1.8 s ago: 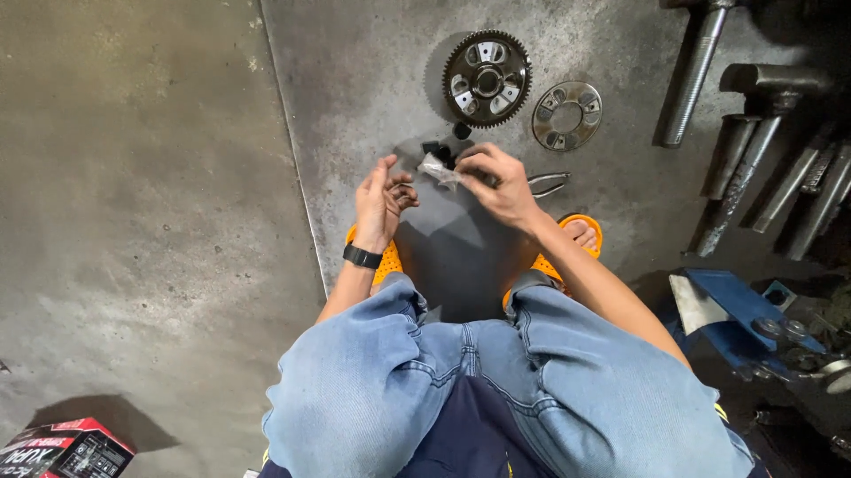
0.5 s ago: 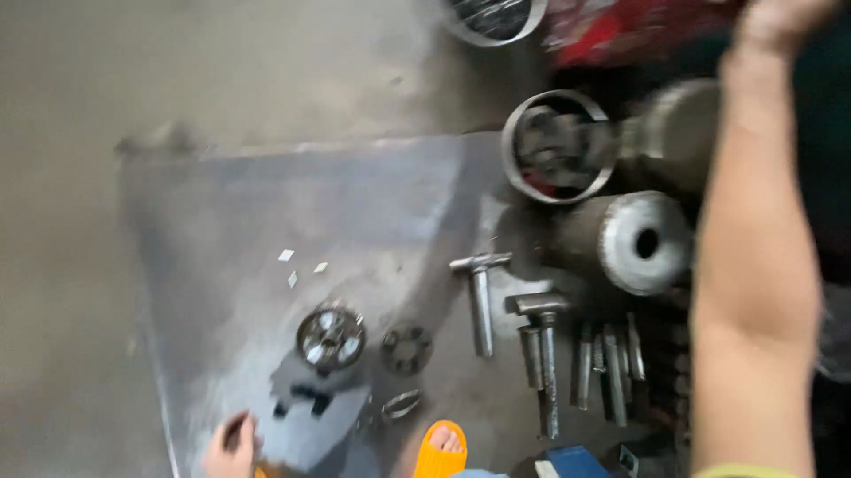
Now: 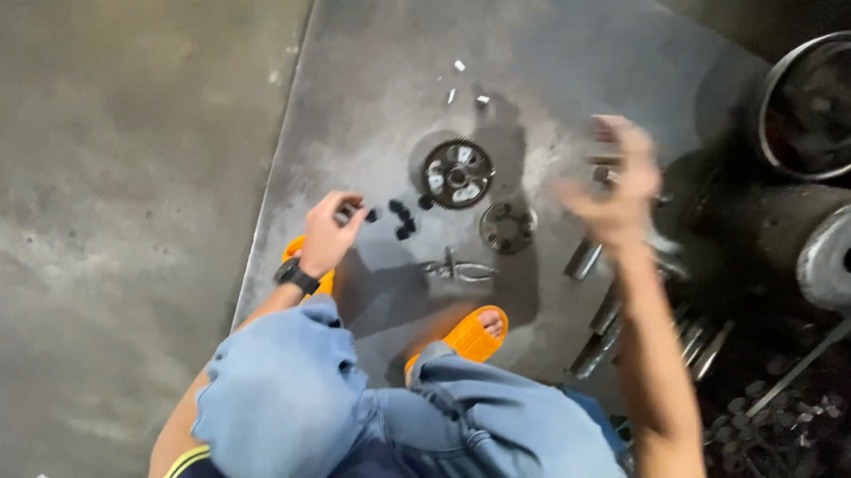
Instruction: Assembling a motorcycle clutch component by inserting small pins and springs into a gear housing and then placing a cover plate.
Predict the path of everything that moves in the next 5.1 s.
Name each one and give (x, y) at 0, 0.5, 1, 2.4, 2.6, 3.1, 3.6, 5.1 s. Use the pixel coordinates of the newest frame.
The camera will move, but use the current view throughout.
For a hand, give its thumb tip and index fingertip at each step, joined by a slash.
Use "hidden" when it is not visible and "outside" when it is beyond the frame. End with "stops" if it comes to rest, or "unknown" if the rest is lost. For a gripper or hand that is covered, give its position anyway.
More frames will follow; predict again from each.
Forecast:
black rubber damper: (370, 215) (367, 211) (386, 198) (418, 213) (423, 188) hidden hidden hidden
left hand: (365, 212)/(361, 200) (365, 224)/(364, 201) (378, 201)/(390, 198) (411, 214)/(419, 209) (415, 184)/(419, 174) (450, 144)/(442, 148) (449, 150)/(436, 158) (389, 207)/(400, 191)
right hand: (550, 181)/(607, 113) (432, 210)/(466, 136) (419, 205)/(469, 137) (415, 218)/(420, 201) (426, 210)/(436, 186) (462, 211)/(494, 146) (459, 213)/(494, 145) (467, 211)/(503, 188)

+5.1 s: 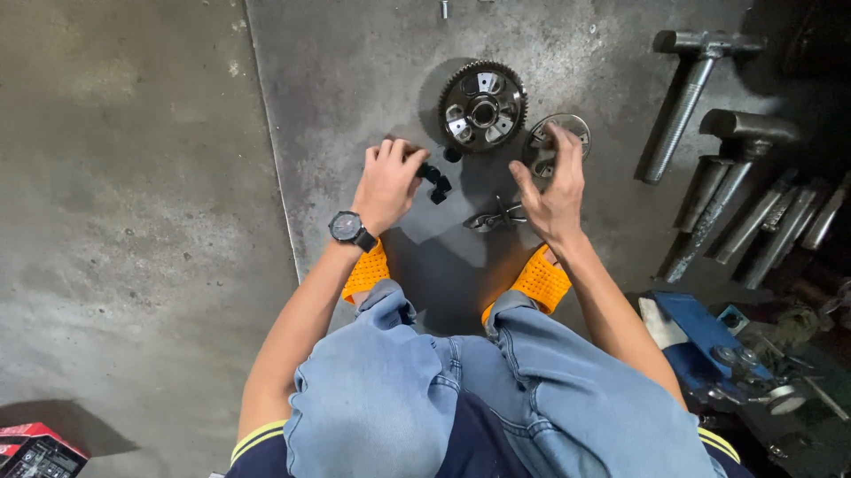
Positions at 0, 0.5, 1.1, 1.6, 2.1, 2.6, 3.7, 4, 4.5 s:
toothed clutch gear housing: (483, 106) (485, 111) (480, 118) (480, 118) (480, 118) (480, 118) (475, 112) (469, 103) (462, 101)
black rubber damper: (423, 169) (423, 170) (423, 172) (449, 186) (451, 179) (456, 104) hidden hidden hidden
left hand: (416, 178)/(423, 156) (453, 97)/(448, 85) (417, 173)/(429, 167) (441, 193)/(441, 180) (433, 179)/(443, 163) (453, 106)/(454, 96) (451, 115)/(455, 75) (448, 109)/(463, 66) (446, 88)/(455, 67)
right hand: (512, 162)/(550, 120) (513, 158)/(546, 115) (513, 136)/(509, 101) (461, 195)/(455, 178) (459, 190)/(461, 170) (499, 163)/(499, 154) (459, 124)/(509, 59) (459, 112)/(496, 60) (463, 91)/(489, 66)

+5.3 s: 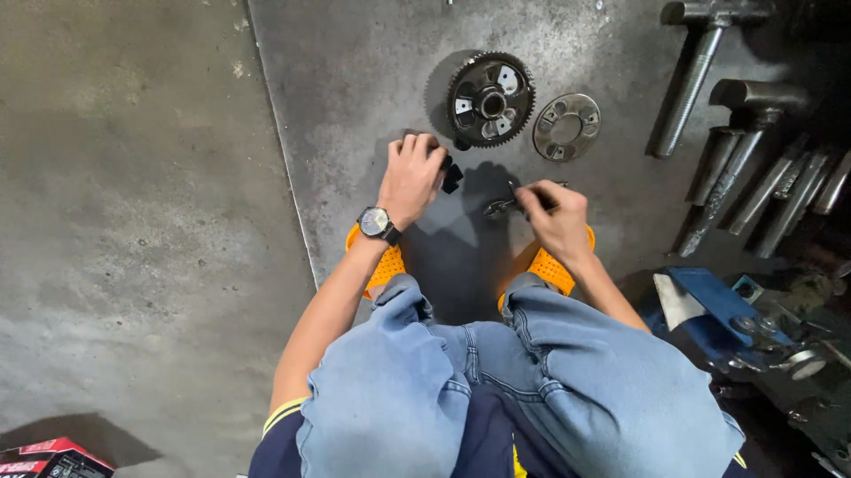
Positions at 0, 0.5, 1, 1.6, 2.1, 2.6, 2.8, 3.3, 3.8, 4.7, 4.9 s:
black rubber damper: (444, 161) (450, 209) (538, 193) (515, 183) (506, 188) (507, 184) (535, 104) hidden hidden hidden hidden
left hand: (441, 170)/(442, 154) (444, 209)/(454, 204) (416, 168)/(421, 169) (281, 190)/(288, 190) (503, 188)/(505, 185) (498, 181)/(477, 198) (493, 147)/(470, 99) (482, 147)/(459, 65) (477, 151)/(463, 58) (485, 156)/(454, 66) (418, 112)/(422, 99)
right hand: (522, 190)/(520, 198) (453, 217)/(451, 203) (555, 197)/(548, 185) (511, 189)/(522, 157) (533, 185)/(547, 165) (508, 189)/(512, 180) (529, 115)/(537, 105) (489, 72)/(515, 86) (493, 74)/(518, 60) (529, 53)/(544, 43) (522, 162)/(520, 160)

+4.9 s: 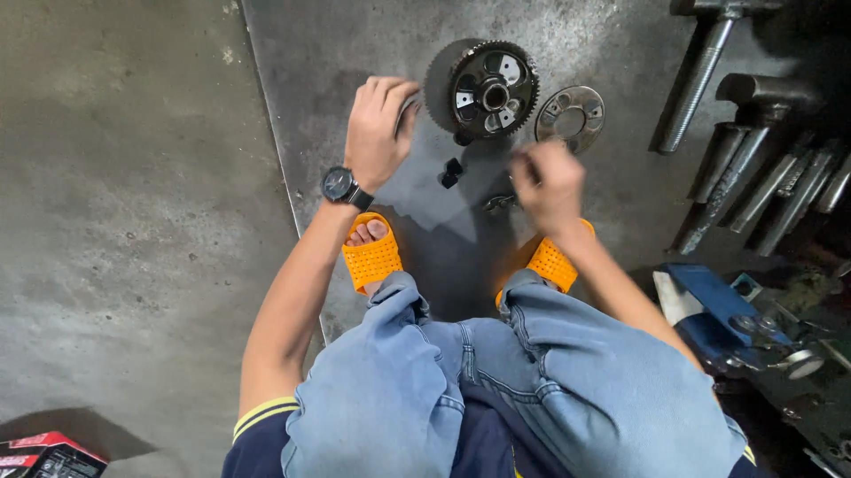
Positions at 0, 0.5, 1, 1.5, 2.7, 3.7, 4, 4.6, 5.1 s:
toothed clutch gear housing: (493, 90) (508, 106) (502, 91) (502, 94) (502, 94) (502, 94) (482, 90) (471, 88) (480, 86)
black rubber damper: (455, 167) (485, 169) (536, 191) (508, 180) (469, 94) hidden hidden hidden hidden
left hand: (413, 102)/(416, 89) (472, 131)/(546, 62) (492, 144)/(497, 43) (495, 179)/(503, 164) (473, 86)/(473, 84) (469, 111)/(448, 55) (462, 101)/(467, 52) (462, 91)/(460, 50) (463, 92)/(461, 45)
right hand: (521, 157)/(519, 155) (478, 187)/(484, 173) (533, 198)/(536, 178) (510, 188)/(508, 165) (501, 169)/(496, 166) (518, 145)/(541, 111) (484, 96)/(500, 37) (482, 88)/(490, 34) (480, 90)/(491, 33)

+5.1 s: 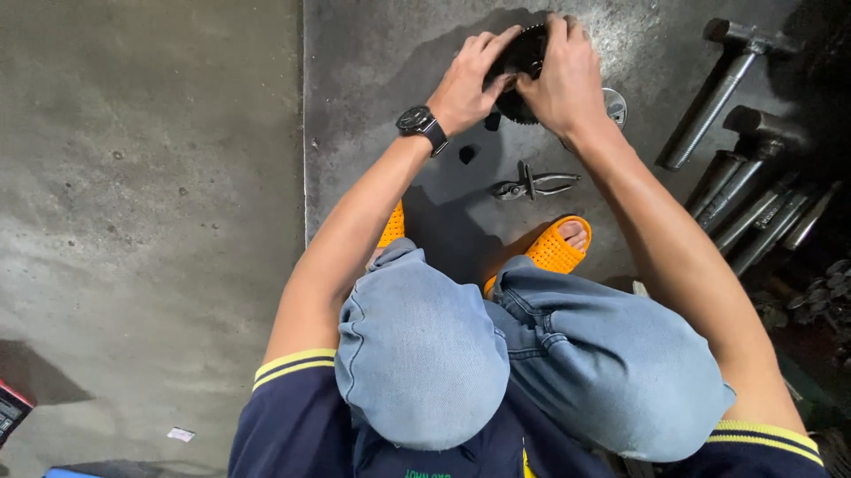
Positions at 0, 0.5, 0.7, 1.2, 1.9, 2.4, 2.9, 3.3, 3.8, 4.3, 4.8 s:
toothed clutch gear housing: (521, 73) (521, 84) (522, 83) (521, 83) (536, 81) (536, 81) (536, 81) (536, 81) (531, 82) (538, 80) (526, 79)
black rubber damper: (468, 154) (468, 154) (468, 154) (466, 155) (517, 163) (595, 68) (545, 91) (561, 57) hidden hidden hidden
left hand: (508, 74)/(518, 26) (501, 68)/(513, 39) (459, 60)/(463, 44) (462, 159)/(469, 148) (520, 179)/(530, 154) (513, 86)/(516, 67) (537, 88)/(537, 87) (510, 89)/(515, 38) (512, 128)/(513, 43) (514, 129)/(513, 38) (509, 119)/(504, 36)
right hand: (526, 74)/(550, 21) (530, 60)/(542, 26) (516, 70)/(539, 16) (518, 69)/(553, 8) (526, 171)/(527, 161) (600, 68)/(605, 56) (571, 84)/(571, 66) (565, 55)/(574, 49) (539, 54)/(558, 64) (544, 52)/(567, 43) (523, 58)/(570, 39)

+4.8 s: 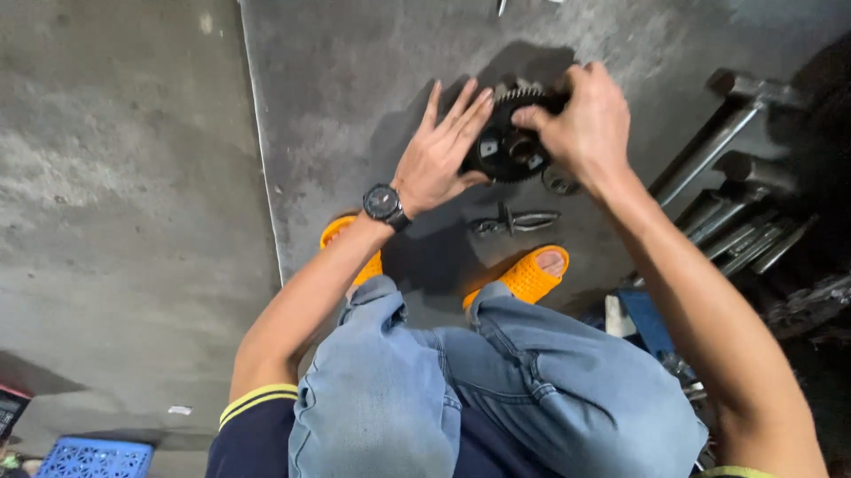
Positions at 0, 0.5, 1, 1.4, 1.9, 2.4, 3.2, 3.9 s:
toothed clutch gear housing: (512, 135) (524, 168) (528, 168) (513, 182) (513, 182) (513, 182) (513, 182) (495, 174)
black rubber damper: (473, 177) (473, 177) (470, 230) (531, 272) (495, 261) (493, 255) (478, 147) hidden
left hand: (493, 177)/(488, 102) (486, 152)/(525, 114) (492, 204)/(561, 131) (487, 263)/(492, 245) (479, 257)/(484, 246) (481, 251)/(487, 239) (468, 153)/(487, 133) (483, 181)/(504, 148)
right hand: (510, 114)/(564, 95) (501, 240)/(488, 234) (466, 240)/(479, 228) (522, 273)/(532, 258) (497, 266)/(503, 259) (502, 268)/(509, 263) (543, 244)/(556, 228) (496, 178)/(533, 135)

